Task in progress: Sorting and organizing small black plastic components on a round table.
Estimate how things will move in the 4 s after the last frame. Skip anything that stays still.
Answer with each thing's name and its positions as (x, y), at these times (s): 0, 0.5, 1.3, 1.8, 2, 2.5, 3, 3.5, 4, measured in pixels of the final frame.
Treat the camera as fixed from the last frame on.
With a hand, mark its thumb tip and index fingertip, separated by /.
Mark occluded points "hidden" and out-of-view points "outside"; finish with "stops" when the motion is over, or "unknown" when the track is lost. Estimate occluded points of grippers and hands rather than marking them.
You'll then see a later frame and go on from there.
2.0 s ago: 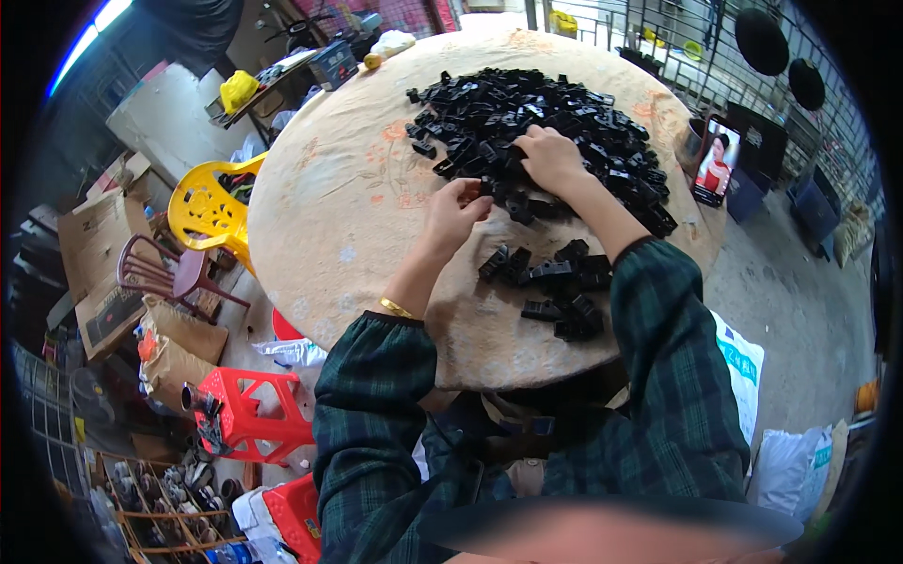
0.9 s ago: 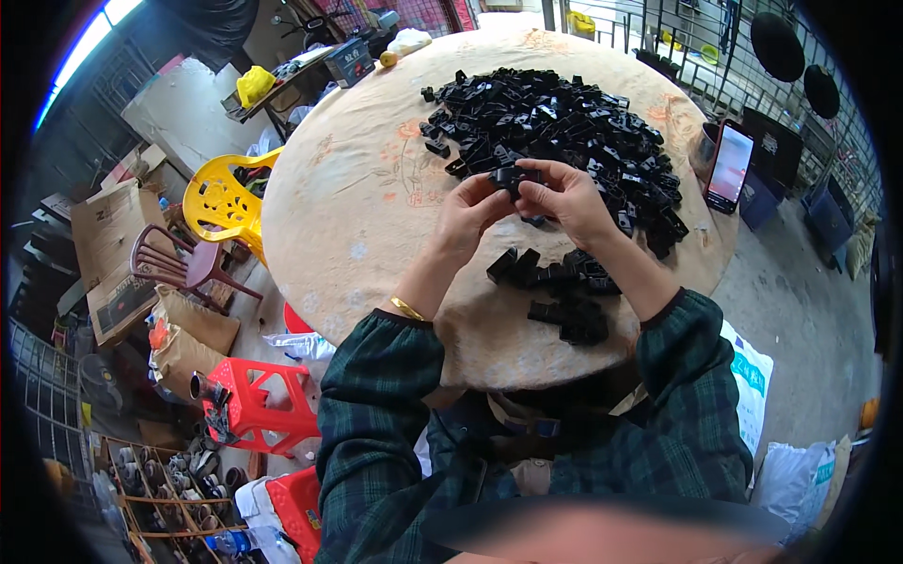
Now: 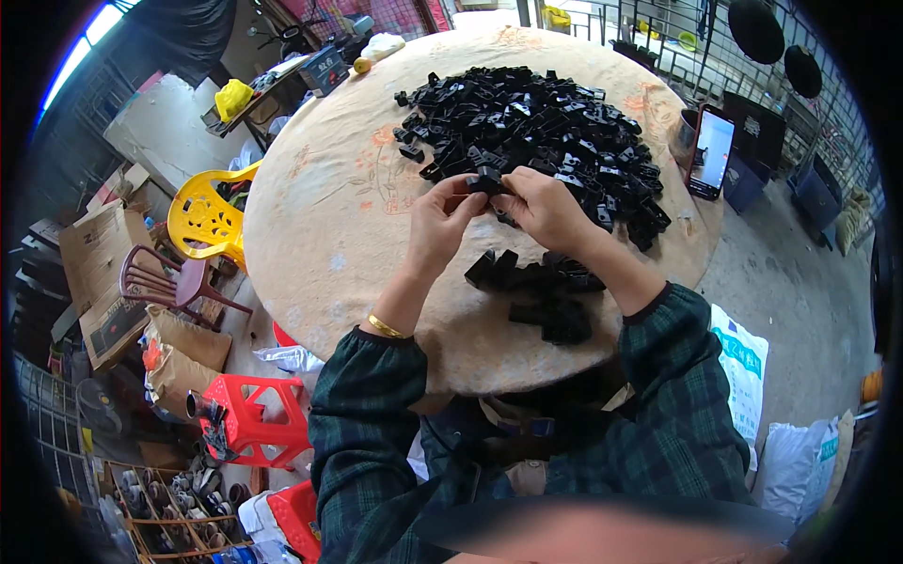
small black plastic clip: hidden hidden (507, 214) (481, 196) (476, 195) (477, 187) (472, 187) (507, 257) (507, 257)
left hand: (479, 198)/(477, 179) (481, 194)/(475, 172) (499, 224)/(506, 207) (483, 204)/(483, 185) (482, 201)/(482, 185) (477, 200)/(475, 179) (473, 192)/(469, 174) (494, 213)/(500, 192) (500, 216)/(503, 195)
right hand: (495, 201)/(500, 193) (490, 206)/(498, 193) (544, 142)/(530, 119) (504, 161)/(504, 138) (492, 203)/(479, 181) (495, 196)/(484, 171) (490, 194)/(484, 170) (540, 155)/(541, 149) (565, 124)/(553, 108)

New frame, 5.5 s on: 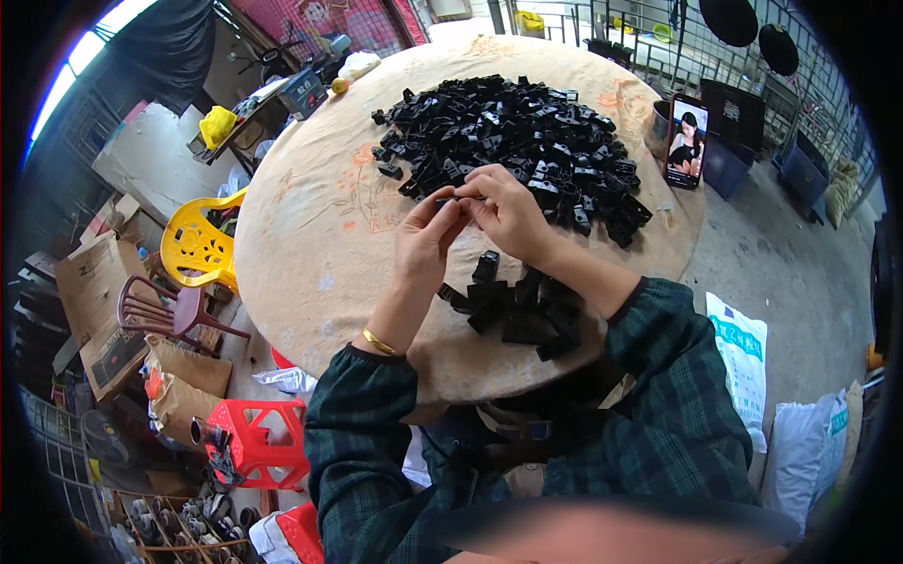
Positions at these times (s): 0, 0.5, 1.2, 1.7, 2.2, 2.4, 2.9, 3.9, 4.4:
small black plastic clip: hidden hidden (480, 201) (459, 220) (463, 211) (465, 208) (484, 256) stops
left hand: (448, 204)/(450, 186) (474, 249)/(472, 241) (463, 215)/(456, 209) (445, 201)/(461, 200) (467, 219)/(478, 215) (470, 218)/(471, 202) (471, 229)/(467, 224) (455, 222)/(450, 206) (456, 201)/(450, 184)
right hand: (467, 201)/(463, 190) (513, 189)/(517, 181) (484, 208)/(473, 188) (479, 222)/(461, 208) (484, 223)/(466, 212) (481, 218)/(466, 193) (478, 208)/(480, 196) (500, 191)/(493, 170) (479, 206)/(468, 182)

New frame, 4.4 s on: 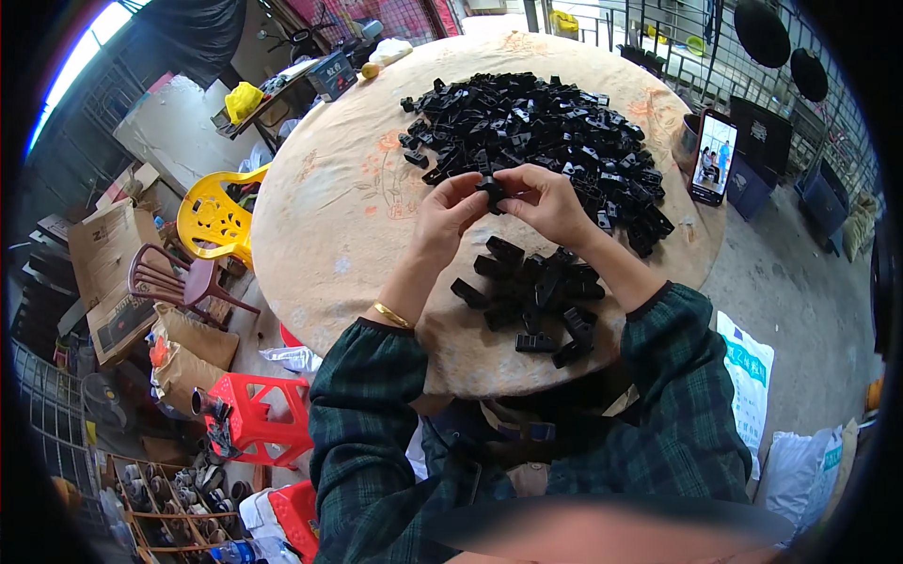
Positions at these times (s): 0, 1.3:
small black plastic clip: (491, 190) (462, 212)
left hand: (480, 195)/(475, 178) (472, 225)/(468, 205)
right hand: (503, 202)/(494, 177) (540, 150)/(542, 137)

